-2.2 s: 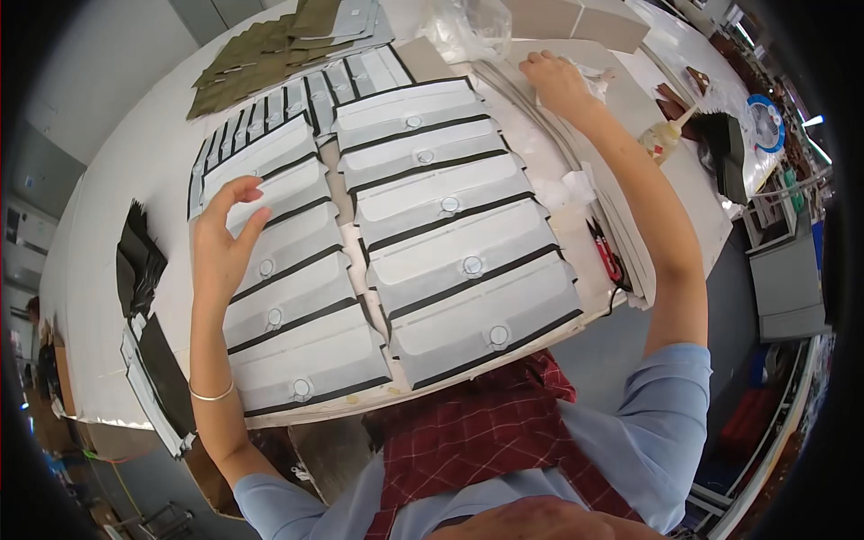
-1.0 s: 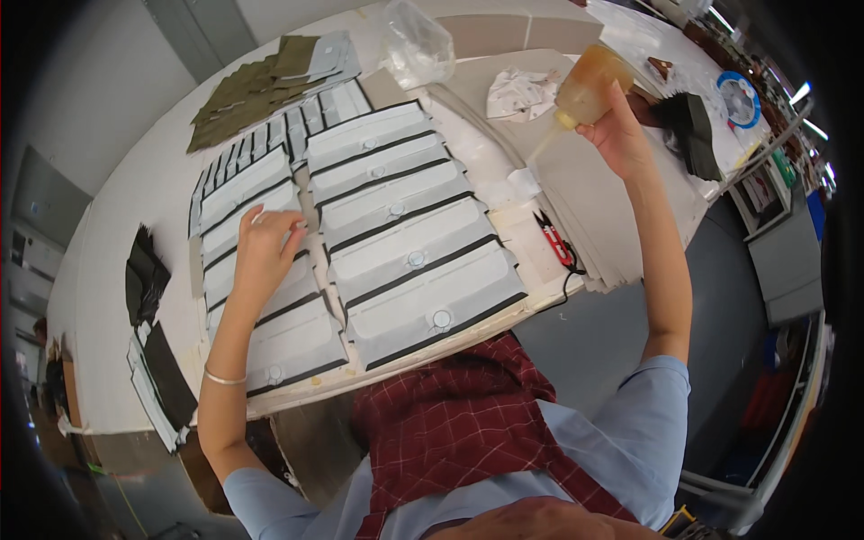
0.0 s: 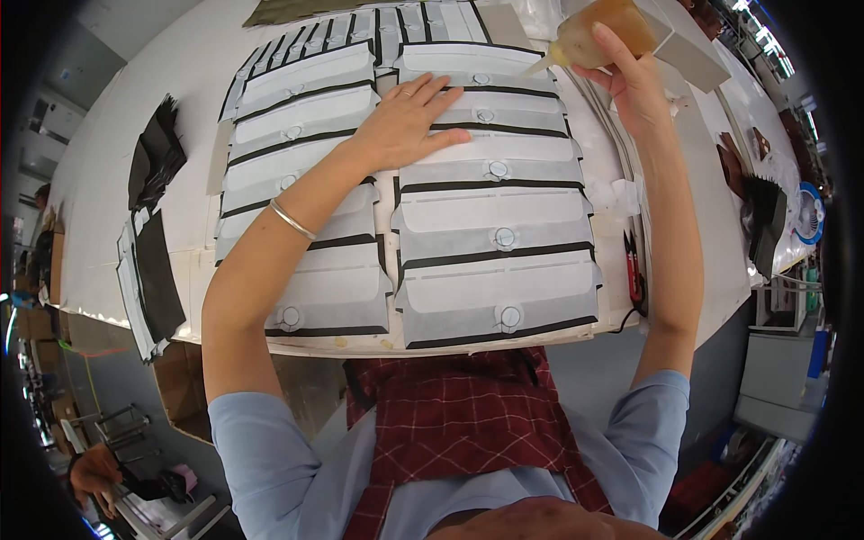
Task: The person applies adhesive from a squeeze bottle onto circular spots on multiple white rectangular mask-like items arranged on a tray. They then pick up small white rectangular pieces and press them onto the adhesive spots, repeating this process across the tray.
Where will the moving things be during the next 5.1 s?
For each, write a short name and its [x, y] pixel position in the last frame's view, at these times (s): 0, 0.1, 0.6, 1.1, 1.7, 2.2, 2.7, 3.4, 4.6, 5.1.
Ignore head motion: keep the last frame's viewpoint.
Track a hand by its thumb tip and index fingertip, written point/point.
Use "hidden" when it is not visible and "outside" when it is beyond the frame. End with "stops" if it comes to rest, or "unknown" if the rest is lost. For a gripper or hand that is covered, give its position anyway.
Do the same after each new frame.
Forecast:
amber glue squeeze bottle: [603, 34] [602, 35] [603, 30] [595, 27] [597, 20] [595, 18] [606, 16] [562, 33] [540, 29] [537, 33]
right hand: [603, 28]/[592, 17] [598, 28]/[591, 17] [599, 20]/[594, 10] [582, 23]/[579, 13] [583, 20]/[583, 7] [578, 14]/[581, 9] [592, 11]/outside [547, 35]/[549, 22] [520, 31]/[524, 20] [513, 39]/[519, 25]

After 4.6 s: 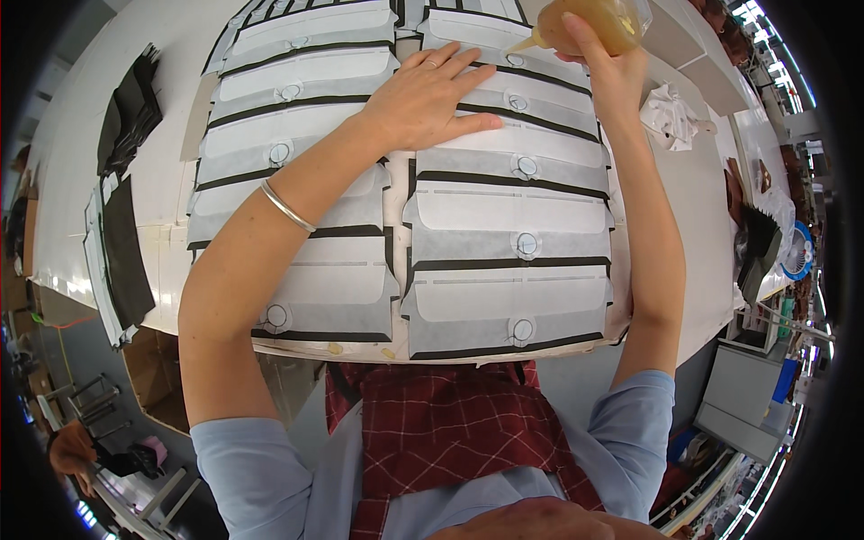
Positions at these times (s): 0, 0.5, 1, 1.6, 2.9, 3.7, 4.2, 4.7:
amber glue squeeze bottle: [590, 23] [588, 27] [737, 91] [604, 56] [704, 140] [620, 122] [767, 240] [637, 207]
right hand: [573, 20]/[574, 9] [564, 27]/[570, 13] [699, 53]/[728, 40] [590, 50]/[587, 39] [713, 142]/[712, 111] [593, 138]/[609, 103] [782, 256]/[777, 191] [618, 214]/[619, 176]

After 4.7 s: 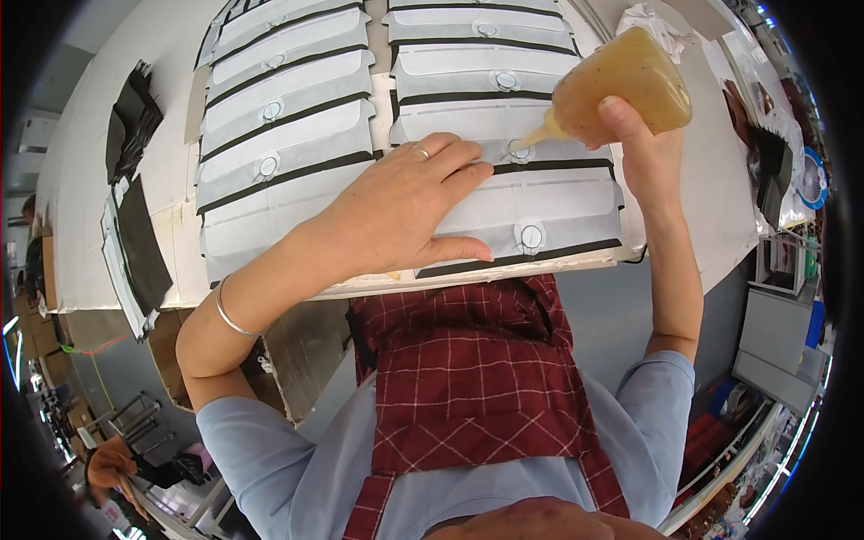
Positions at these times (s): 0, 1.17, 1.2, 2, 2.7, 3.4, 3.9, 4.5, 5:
amber glue squeeze bottle: [617, 92] [707, 191] [693, 194] [619, 190] [538, 67] [297, 119] [297, 110] [322, 18] [310, 25]
left hand: [479, 257]/[482, 170] [478, 286]/[491, 195] [479, 297]/[494, 206] unknown
right hand: [597, 97]/[593, 70] [751, 221]/[720, 128] [723, 220]/[694, 126] [591, 243]/[604, 130] [556, 70]/[508, 12] [273, 137]/[284, 111] [275, 132]/[284, 101] [302, 10]/[312, 8] [291, 26]/[301, 16]

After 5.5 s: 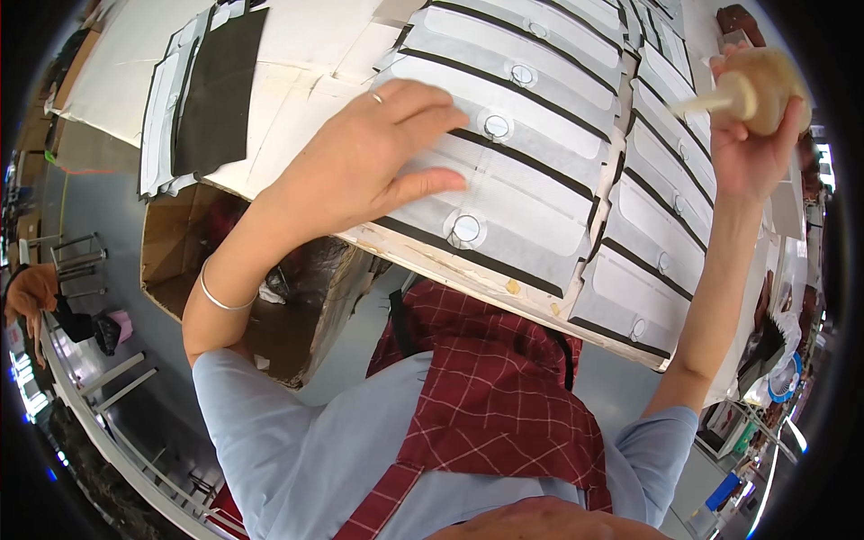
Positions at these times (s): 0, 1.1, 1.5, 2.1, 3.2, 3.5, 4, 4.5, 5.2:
amber glue squeeze bottle: [756, 92] [628, 37] [691, 23] [621, 8] outside outside outside [776, 147] [728, 196]
left hand: [449, 189]/[458, 124] [473, 143]/[472, 85] [450, 34]/[481, 25] [442, 45]/[494, 32] [462, 26]/[508, 12] stops
right hand: [780, 99]/[737, 44] [628, 32]/[615, 12] [715, 9]/outside outside outside outside outside [795, 155]/[771, 116] [744, 206]/[724, 175]

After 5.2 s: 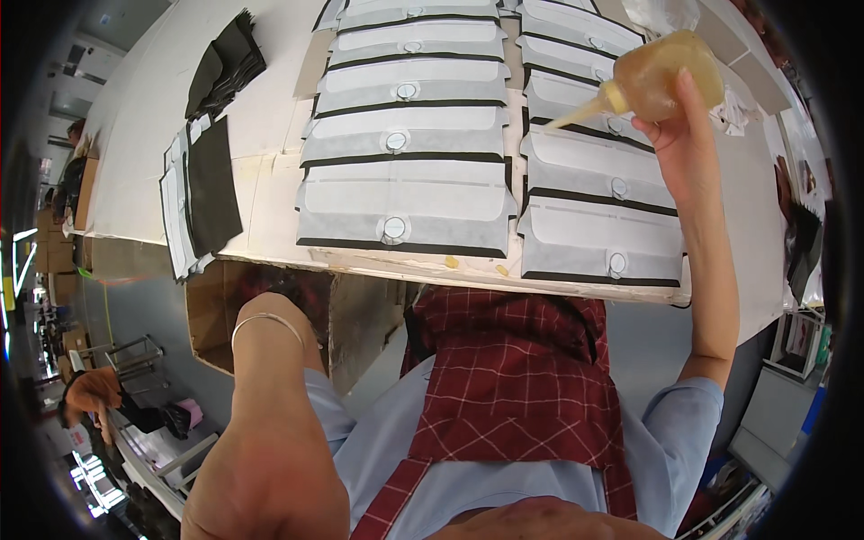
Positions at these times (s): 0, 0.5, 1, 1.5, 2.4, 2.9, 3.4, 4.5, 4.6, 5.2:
amber glue squeeze bottle: [663, 78] [646, 31] outside outside outside outside outside [580, 19] [582, 19] [598, 34]
left hand: outside outside outside [483, 46]/[472, 21] [475, 72]/[468, 21] [474, 108]/[470, 53] [475, 113]/[474, 55] [465, 179]/[478, 104] stops
right hand: [682, 76]/[651, 61] [652, 24]/[641, 17] outside outside outside outside outside [575, 6]/[562, 9] [576, 7]/[563, 10] [614, 13]/[579, 15]

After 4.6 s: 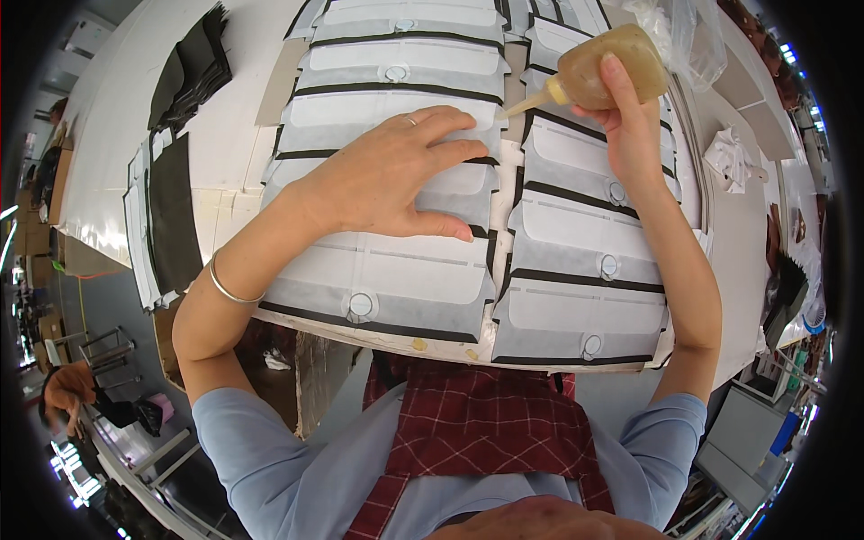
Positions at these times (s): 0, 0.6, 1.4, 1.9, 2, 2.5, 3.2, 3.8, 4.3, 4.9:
amber glue squeeze bottle: [609, 70] [623, 91] [625, 120] [605, 138] [603, 141] [652, 175] [626, 206] [611, 232] [642, 236] [621, 263]
left hand: [455, 233]/[480, 151] [454, 231]/[479, 147] [439, 301]/[465, 210] unknown
right hand: [607, 60]/[588, 53] [647, 76]/[606, 64] [638, 112]/[609, 86] [608, 128]/[583, 114] [613, 131]/[585, 115] [690, 174]/[640, 141] [640, 206]/[614, 171] [634, 234]/[601, 200] [655, 249]/[635, 200] [633, 275]/[616, 224]

